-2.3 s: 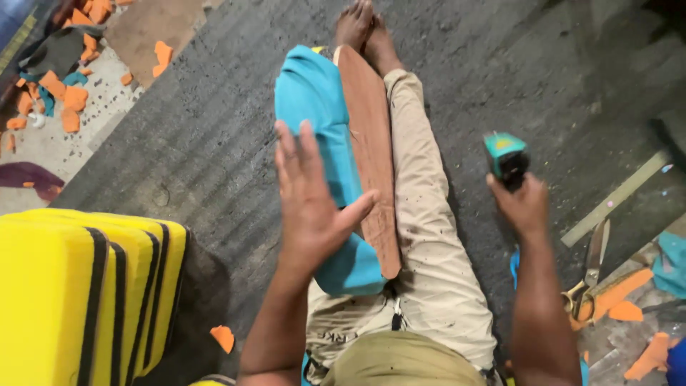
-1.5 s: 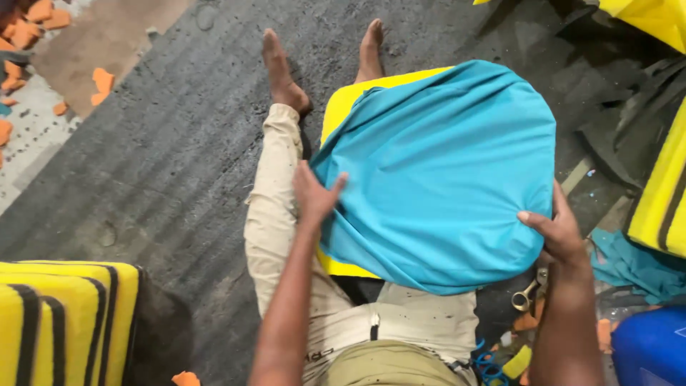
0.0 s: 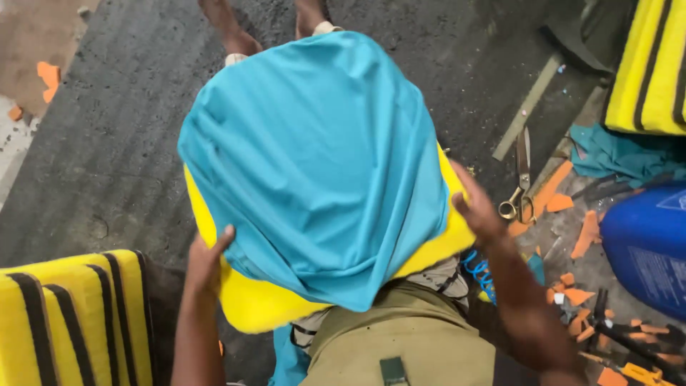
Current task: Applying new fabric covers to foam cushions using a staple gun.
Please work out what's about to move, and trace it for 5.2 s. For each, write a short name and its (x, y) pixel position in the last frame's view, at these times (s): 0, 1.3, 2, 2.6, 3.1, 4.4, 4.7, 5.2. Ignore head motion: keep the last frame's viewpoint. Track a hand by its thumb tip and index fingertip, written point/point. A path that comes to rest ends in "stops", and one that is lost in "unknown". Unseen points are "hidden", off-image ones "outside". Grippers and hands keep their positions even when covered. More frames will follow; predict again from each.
yellow foam seat cushion with wooden base: (322, 188) (311, 182) (302, 175) (312, 191) (301, 189) (275, 187) (269, 193) (262, 194)
teal fabric cushion cover: (319, 169) (312, 175) (304, 167) (315, 175) (303, 176) (283, 169) (272, 190) (266, 191)
left hand: (234, 231)/(231, 217) (421, 275)/(435, 261) (430, 278)/(443, 251) (441, 273)/(449, 245) (453, 269)/(474, 241) (223, 310)/(220, 284) (227, 292)/(221, 274) (220, 284)/(216, 261)
right hand: (452, 199)/(444, 167) (462, 247)/(463, 251) (470, 222)/(482, 220) (451, 228)/(455, 217) (451, 220)/(449, 217) (294, 273)/(276, 275) (288, 307)/(270, 305) (290, 299)/(266, 307)

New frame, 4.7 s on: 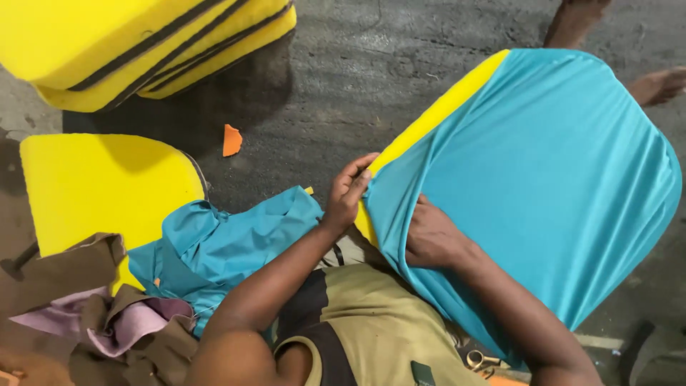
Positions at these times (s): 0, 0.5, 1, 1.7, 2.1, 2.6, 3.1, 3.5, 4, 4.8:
yellow foam seat cushion with wooden base: (520, 193) (523, 189) (533, 193) (538, 189) (537, 189) (545, 187) (530, 183) (529, 182) (524, 185) (537, 190)
teal fabric cushion cover: (527, 195) (530, 193) (536, 196) (543, 194) (542, 193) (549, 190) (530, 183) (529, 182) (524, 185) (537, 190)
left hand: (366, 173)/(374, 156) (373, 164)/(389, 147) (370, 161)/(396, 153) (384, 189)/(377, 188) (385, 169)/(368, 167) (361, 184)/(360, 176) (343, 148)/(341, 147) (355, 116)/(355, 131) (351, 128)/(347, 152) (368, 130)/(344, 146)
right hand: (388, 245)/(378, 224) (392, 242)/(377, 223) (383, 242)/(371, 221) (386, 231)/(387, 224) (378, 219)/(377, 207) (378, 217)/(367, 197) (361, 213)/(353, 187) (374, 198)/(367, 172) (382, 191)/(374, 172) (422, 201)/(418, 178)

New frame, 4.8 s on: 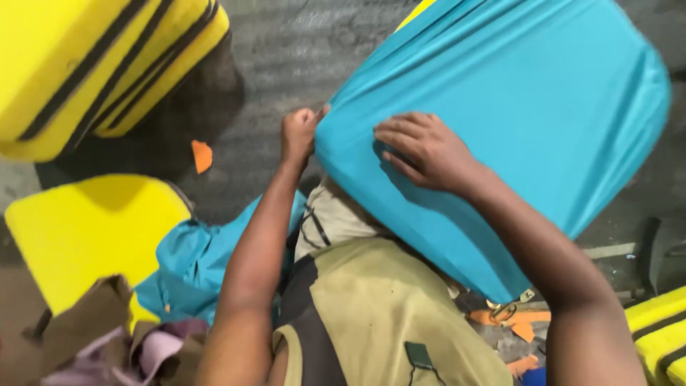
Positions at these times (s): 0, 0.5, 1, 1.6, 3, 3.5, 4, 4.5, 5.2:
yellow foam seat cushion with wooden base: (493, 127) (495, 166) (499, 167) (487, 155) (459, 188) (451, 171) (438, 138) (403, 167) (412, 177)
teal fabric cushion cover: (493, 127) (495, 166) (499, 167) (487, 155) (459, 188) (451, 171) (438, 138) (403, 167) (412, 177)
left hand: (328, 112)/(309, 133) (333, 150)/(322, 164) (332, 136)/(322, 148) outside outside/(424, 13) (411, 11)/(397, 25) (404, 68)/(399, 71) (347, 167)/(349, 126) (623, 166)/(652, 93)
right hand: (384, 157)/(375, 135) (475, 115)/(467, 92) outside outside outside (600, 200)/(625, 175) (597, 241)/(568, 221) (542, 269)/(529, 255) (625, 126)/(608, 125)

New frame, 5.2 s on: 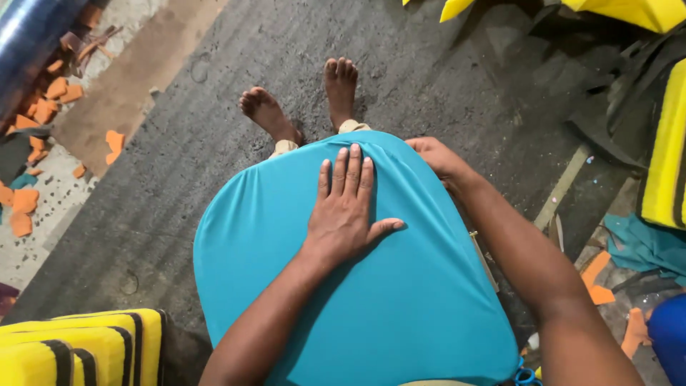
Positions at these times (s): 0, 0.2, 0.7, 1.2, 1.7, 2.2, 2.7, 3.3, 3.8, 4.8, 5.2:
yellow foam seat cushion with wooden base: (348, 268) (348, 267) (347, 260) (338, 264) (348, 265) (349, 242) (349, 242) (349, 242) (349, 242) (343, 230) (345, 236)
teal fabric cushion cover: (348, 268) (348, 267) (347, 260) (338, 264) (348, 265) (349, 242) (349, 242) (349, 242) (349, 242) (343, 230) (345, 236)
left hand: (402, 223)/(363, 159) (401, 215)/(362, 153) (394, 215)/(379, 160) (414, 229)/(394, 156) (412, 237)/(394, 162) (224, 233)/(206, 194) (203, 244)/(189, 210) (213, 242)/(196, 220) (218, 207)/(203, 188) (204, 286)/(225, 281) (234, 376)/(231, 357)
right hand: (397, 151)/(390, 155) (397, 145)/(396, 151) (389, 107)/(395, 101) (390, 132)/(376, 138) (410, 146)/(405, 152) (455, 107)/(463, 114) unknown

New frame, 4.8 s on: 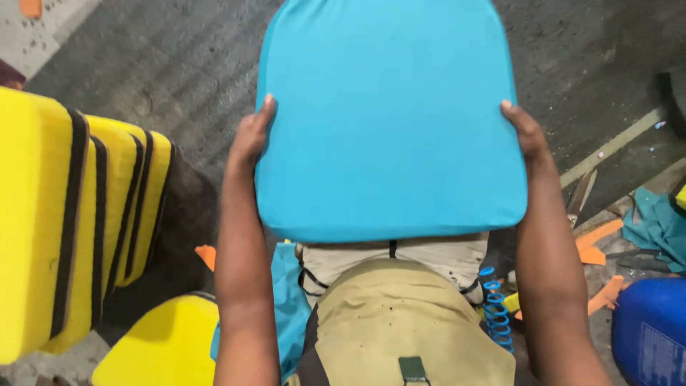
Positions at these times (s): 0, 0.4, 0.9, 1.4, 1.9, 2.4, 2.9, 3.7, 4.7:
yellow foam seat cushion with wooden base: (390, 113) (393, 117) (424, 107) (416, 91) (411, 96) (420, 95) (425, 97) (423, 89) (414, 125)
teal fabric cushion cover: (390, 113) (393, 117) (424, 107) (416, 91) (411, 96) (420, 95) (425, 97) (423, 89) (414, 125)
left hand: (267, 98)/(279, 110) (287, 186)/(280, 176) (262, 233)/(267, 225) (265, 221)/(284, 223) (273, 230)/(279, 224) (274, 225)/(284, 220) (253, 208)/(264, 208) (254, 188)/(260, 200) (247, 190)/(275, 188)
right hand: (504, 103)/(481, 97) (505, 134)/(508, 100) (327, 164)/(304, 104) (265, 165)/(242, 122) (263, 165)/(243, 124) (254, 225)/(229, 199) (255, 234)/(230, 216) (259, 230)/(232, 214) (501, 42)/outside

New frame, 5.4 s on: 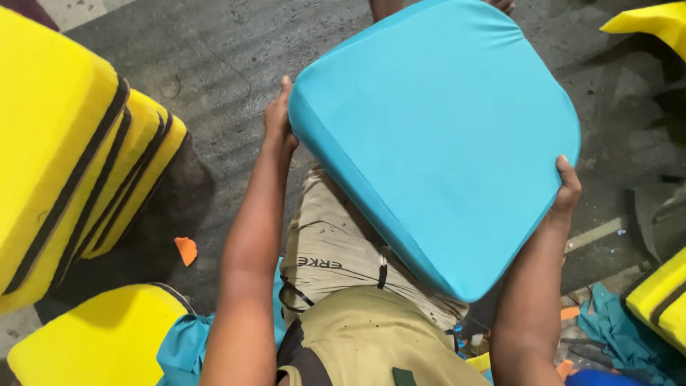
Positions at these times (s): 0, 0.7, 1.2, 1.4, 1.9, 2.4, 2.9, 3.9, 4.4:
yellow foam seat cushion with wooden base: (437, 139) (408, 166) (422, 128) (427, 111) (496, 67) (521, 23) outside outside (487, 88)
teal fabric cushion cover: (437, 139) (408, 166) (422, 128) (427, 111) (494, 56) outside outside outside (490, 73)
left hand: (280, 80)/(294, 98) (278, 183)/(279, 174) (313, 191)/(299, 186) (314, 168)/(302, 163) (442, 93)/(448, 32) outside outside outside (382, 90)/(392, 73)
right hand: (562, 156)/(542, 134) (528, 133)/(512, 123) (423, 219)/(429, 167) (422, 211)/(424, 181) (486, 111)/(523, 42) (535, 15)/outside outside outside (480, 125)/(480, 97)

